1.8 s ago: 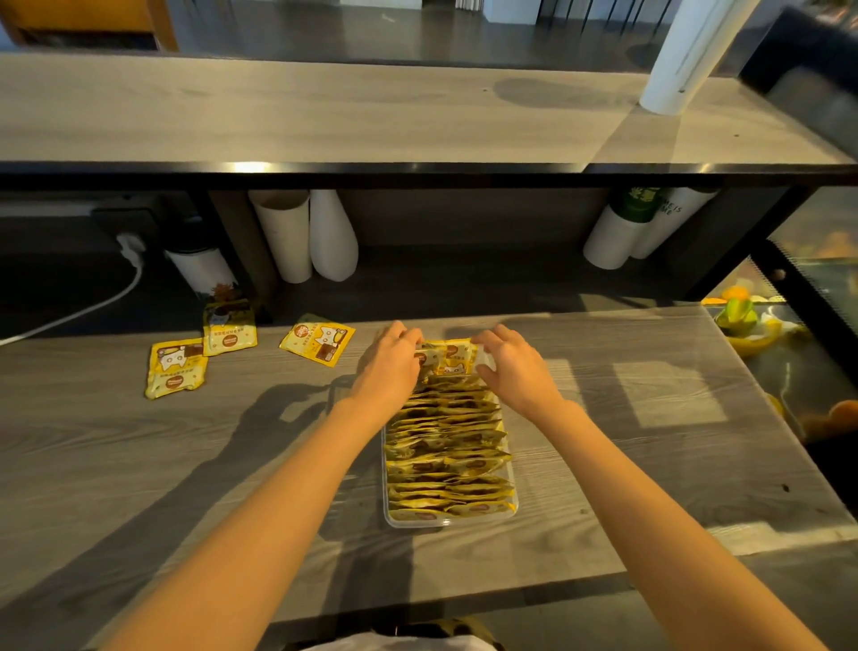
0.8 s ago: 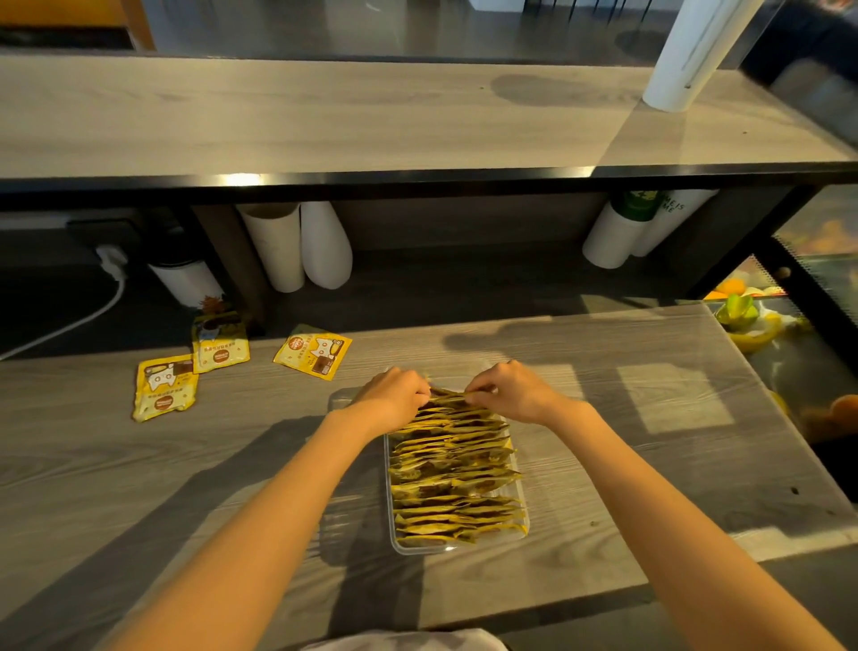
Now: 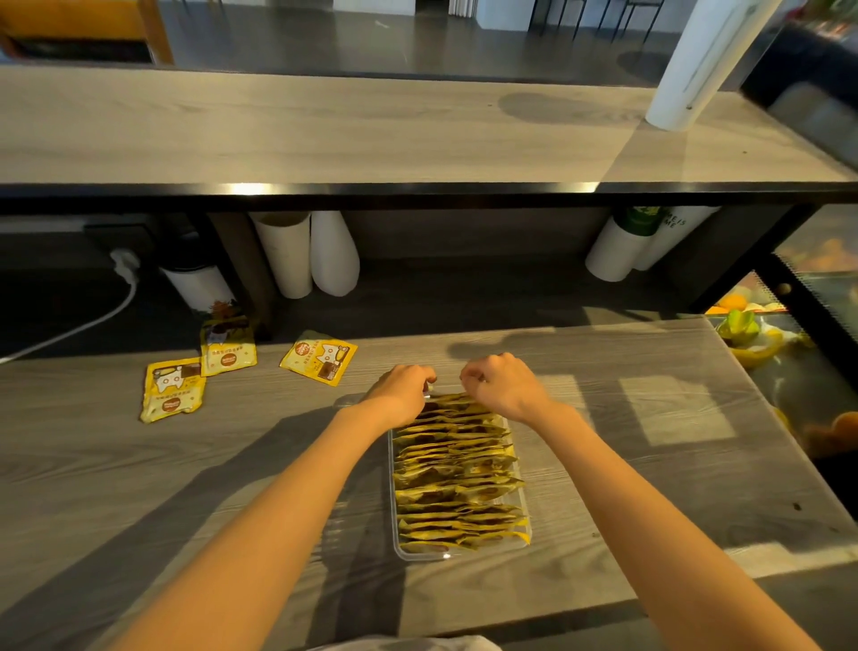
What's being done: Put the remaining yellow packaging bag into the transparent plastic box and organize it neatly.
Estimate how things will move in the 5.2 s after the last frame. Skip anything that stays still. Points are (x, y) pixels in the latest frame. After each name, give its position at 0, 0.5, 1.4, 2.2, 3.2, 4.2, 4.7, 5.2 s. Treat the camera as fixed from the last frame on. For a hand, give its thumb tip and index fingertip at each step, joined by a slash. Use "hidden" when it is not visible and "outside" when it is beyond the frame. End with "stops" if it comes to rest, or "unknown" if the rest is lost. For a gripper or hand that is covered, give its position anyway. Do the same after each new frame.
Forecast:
yellow snack packet: (173, 389) (173, 389) (215, 406) (243, 428) (419, 334) (435, 389) (439, 385) hidden
yellow snack packet: (319, 358) (319, 358) (308, 379) (322, 406) (474, 336) (449, 389) (450, 385) hidden
left hand: (416, 387)/(435, 371) (278, 357)/(286, 363) (216, 417)/(218, 419) (216, 427)/(212, 416) (412, 319)/(419, 301) (427, 393)/(424, 407) (421, 393)/(420, 411) (409, 377)/(427, 372)
right hand: (467, 377)/(459, 383) (347, 356)/(339, 348) (304, 396)/(308, 397) (318, 391)/(321, 365) (487, 313)/(486, 302) (459, 386)/(444, 381) (463, 380)/(447, 383) (457, 381)/(450, 365)

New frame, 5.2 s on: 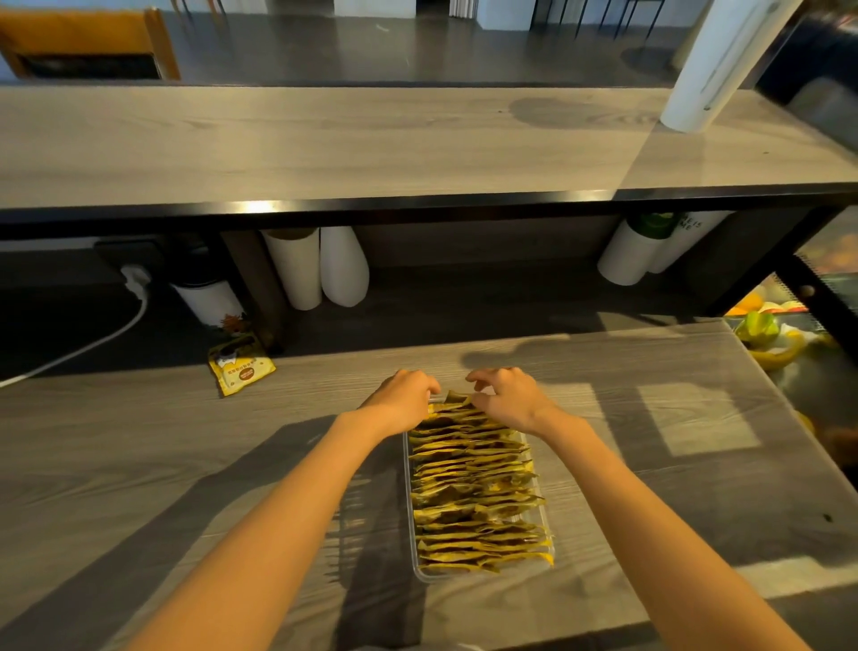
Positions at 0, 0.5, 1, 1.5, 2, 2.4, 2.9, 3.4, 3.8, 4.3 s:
yellow snack packet: (241, 364) (241, 364) (238, 362) (244, 369) (349, 365) (457, 357) (452, 383) (446, 393) (449, 399) hidden
left hand: (423, 391)/(441, 385) (282, 359)/(293, 368) (222, 388)/(226, 384) (227, 390)/(231, 391) (323, 363)/(325, 353) (438, 357)/(441, 352) (427, 374)/(435, 377) (422, 388)/(424, 396) (429, 394)/(430, 383) (442, 435)/(433, 395)
right hand: (472, 394)/(465, 377) (337, 367)/(330, 361) (269, 392)/(266, 362) (272, 380)/(262, 373) (359, 363)/(364, 361) (466, 359)/(463, 350) (462, 378)/(459, 378) (465, 379)/(456, 382) (469, 385)/(456, 386) (483, 422)/(465, 394)

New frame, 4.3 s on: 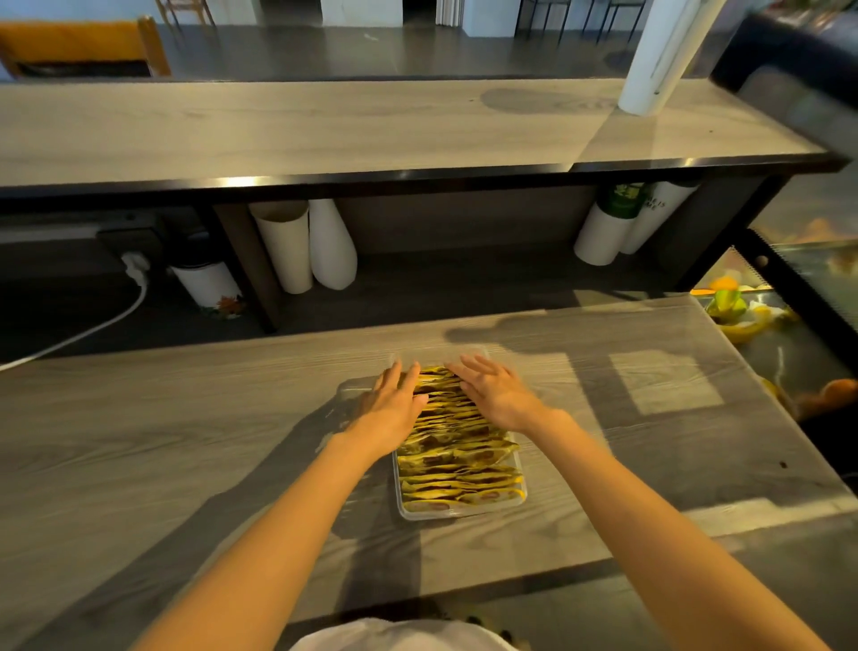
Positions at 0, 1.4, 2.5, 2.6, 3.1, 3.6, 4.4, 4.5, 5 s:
transparent plastic box: (456, 440) (456, 440) (456, 440) (456, 440) (456, 440) (452, 433) (440, 348) (439, 339) (434, 325)
row of yellow snack packets: (456, 438) (449, 433) (450, 423) (451, 423) (449, 422) (451, 419) (438, 337) (437, 328) (434, 312)
left hand: (423, 392)/(416, 360) (455, 474)/(433, 417) (433, 414)/(419, 372) (433, 412)/(418, 370) (390, 418)/(379, 387) (381, 444)/(390, 455) (378, 353)/(392, 364) (377, 343)/(393, 356) (381, 349)/(391, 361)
right hand: (461, 381)/(446, 358) (484, 454)/(475, 412) (466, 397)/(466, 360) (466, 395)/(466, 359) (505, 411)/(506, 388) (529, 446)/(511, 443) (506, 349)/(491, 350) (504, 339)/(490, 339) (493, 332)/(487, 340)

